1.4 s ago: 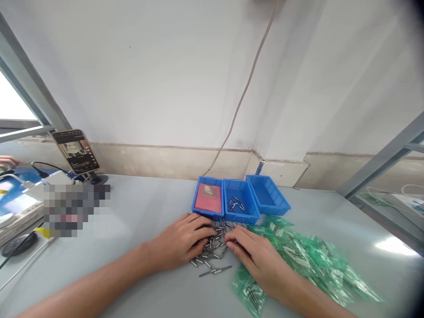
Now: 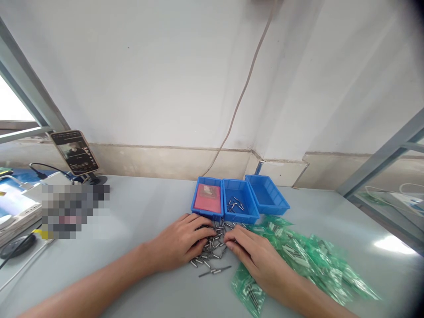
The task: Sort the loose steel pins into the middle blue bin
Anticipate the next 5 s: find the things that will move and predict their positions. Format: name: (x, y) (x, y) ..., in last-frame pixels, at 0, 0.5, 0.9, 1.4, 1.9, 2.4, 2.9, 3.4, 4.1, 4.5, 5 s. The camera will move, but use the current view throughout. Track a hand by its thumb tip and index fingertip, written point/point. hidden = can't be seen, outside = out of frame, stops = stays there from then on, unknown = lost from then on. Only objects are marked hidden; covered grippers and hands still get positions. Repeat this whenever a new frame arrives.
steel pin: hidden hidden (232, 234) (231, 235) (233, 231) (234, 232) (237, 228) (239, 218) (240, 218) (242, 217) (245, 202)
right hand: (229, 240)/(224, 247) (229, 239)/(224, 246) (240, 227)/(231, 235) (230, 235)/(226, 233) (236, 225)/(229, 231) (240, 233)/(230, 232) (241, 219)/(235, 227) (245, 218)/(235, 215) (245, 216)/(238, 217) (247, 213)/(239, 215) (250, 208)/(243, 198)

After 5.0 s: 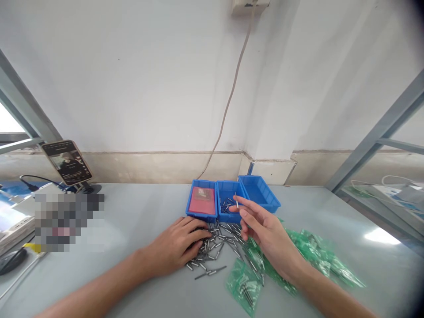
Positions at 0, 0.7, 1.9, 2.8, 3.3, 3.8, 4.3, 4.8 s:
steel pin: hidden hidden (229, 227) (233, 224) (229, 220) (233, 220) (232, 225) (231, 218)
right hand: (240, 208)/(235, 198) (222, 247)/(214, 236) (230, 225)/(230, 226) (235, 220)/(231, 227) (234, 223)/(231, 219) (237, 220)/(230, 227) (232, 224)/(234, 231) (236, 221)/(233, 229)

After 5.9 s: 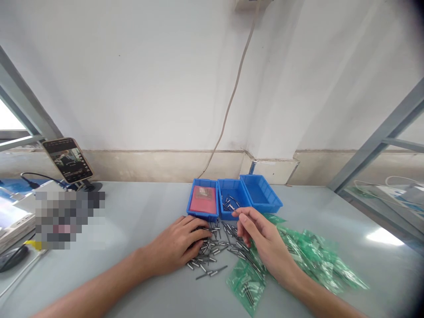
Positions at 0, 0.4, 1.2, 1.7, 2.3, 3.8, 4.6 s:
right hand: (239, 212)/(234, 217) (232, 222)/(227, 227) (224, 250)/(223, 253) (227, 245)/(226, 253) (229, 234)/(227, 244) (226, 236)/(225, 242) (221, 260)/(223, 256)

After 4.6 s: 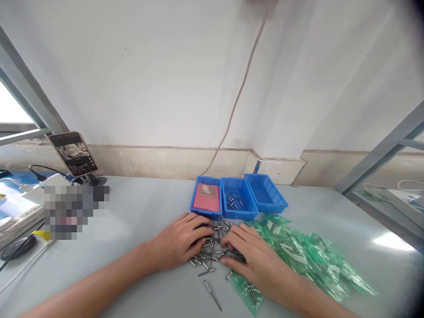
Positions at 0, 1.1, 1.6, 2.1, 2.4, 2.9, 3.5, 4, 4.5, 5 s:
steel pin: hidden hidden hidden (229, 231) (231, 230) (234, 231) (237, 223) (237, 225) (237, 216) (243, 202)
right hand: (224, 258)/(226, 254) (226, 252)/(224, 251) (226, 244)/(228, 251) (232, 234)/(232, 241) (235, 231)/(234, 238) (236, 231)/(238, 237) (241, 217)/(241, 236) (236, 222)/(240, 228) (240, 217)/(241, 232) (245, 206)/(247, 208)

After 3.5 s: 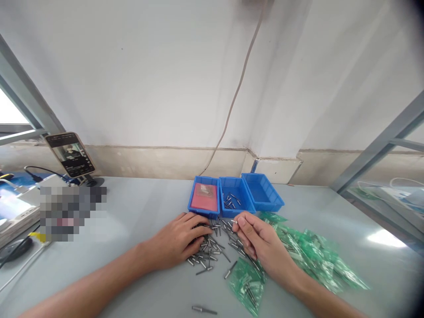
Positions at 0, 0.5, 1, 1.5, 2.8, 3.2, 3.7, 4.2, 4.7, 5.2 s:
steel pin: (234, 222) (233, 223) (234, 215) (240, 201) hidden hidden hidden hidden hidden hidden
steel pin: hidden hidden hidden hidden (226, 225) (236, 217) (236, 215) (243, 200) hidden hidden
left hand: (203, 238)/(214, 234) (203, 238)/(214, 235) (202, 238)/(214, 234) (205, 239)/(214, 235) (212, 259)/(216, 235) (212, 256)/(214, 233) (211, 255)/(214, 233) (212, 257)/(216, 231) (212, 255)/(215, 232) (211, 250)/(213, 236)
right hand: (238, 215)/(238, 235) (233, 221)/(237, 227) (237, 215)/(237, 230) (242, 205)/(243, 207) (233, 225)/(229, 231) (233, 217)/(236, 221) (234, 217)/(239, 221) (245, 205)/(242, 212) (242, 207)/(237, 211) (223, 235)/(224, 242)

